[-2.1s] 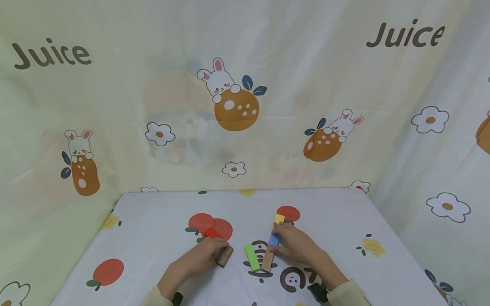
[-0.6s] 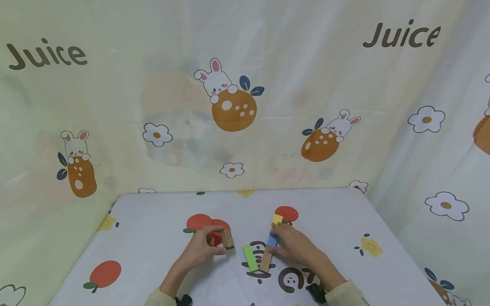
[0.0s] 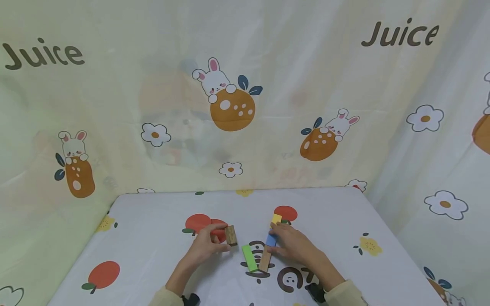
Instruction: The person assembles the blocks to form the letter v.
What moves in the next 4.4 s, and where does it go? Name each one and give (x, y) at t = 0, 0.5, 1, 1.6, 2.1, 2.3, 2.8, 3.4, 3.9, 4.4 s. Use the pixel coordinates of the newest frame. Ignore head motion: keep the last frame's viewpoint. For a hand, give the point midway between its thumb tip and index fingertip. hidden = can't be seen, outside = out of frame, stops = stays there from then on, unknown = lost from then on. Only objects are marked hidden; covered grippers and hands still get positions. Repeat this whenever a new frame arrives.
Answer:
dark brown wooden block: (231, 235) (233, 234) (238, 235) (240, 236) stops
left hand: (238, 233) (241, 232) (246, 232) (247, 233) stops

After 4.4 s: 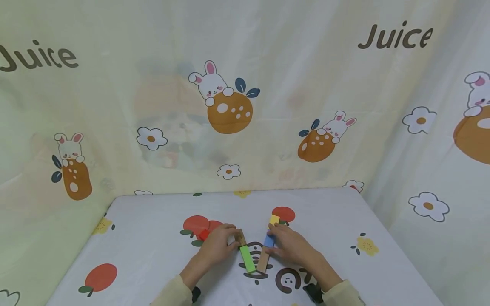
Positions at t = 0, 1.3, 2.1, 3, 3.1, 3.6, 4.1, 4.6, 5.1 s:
red block: (204, 235) (204, 235) (207, 235) (208, 238) (208, 238) (209, 237) (210, 230) (212, 226) (218, 224)
left hand: (248, 235) (248, 236) (221, 233) (216, 237) (216, 238) (217, 237) (217, 230) (220, 226) (226, 224)

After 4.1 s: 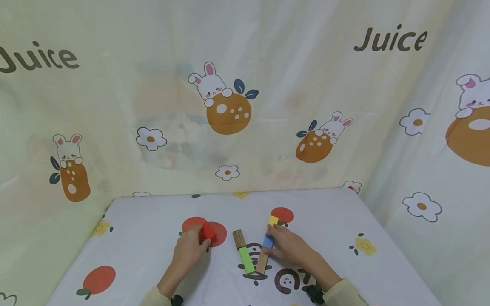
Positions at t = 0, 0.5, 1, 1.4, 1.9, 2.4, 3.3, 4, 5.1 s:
red block: (209, 231) (211, 227) (217, 224) (220, 224) (227, 222) (230, 221) (234, 223) stops
left hand: (216, 231) (219, 227) (225, 225) (228, 223) (233, 221) (237, 221) (241, 220) stops

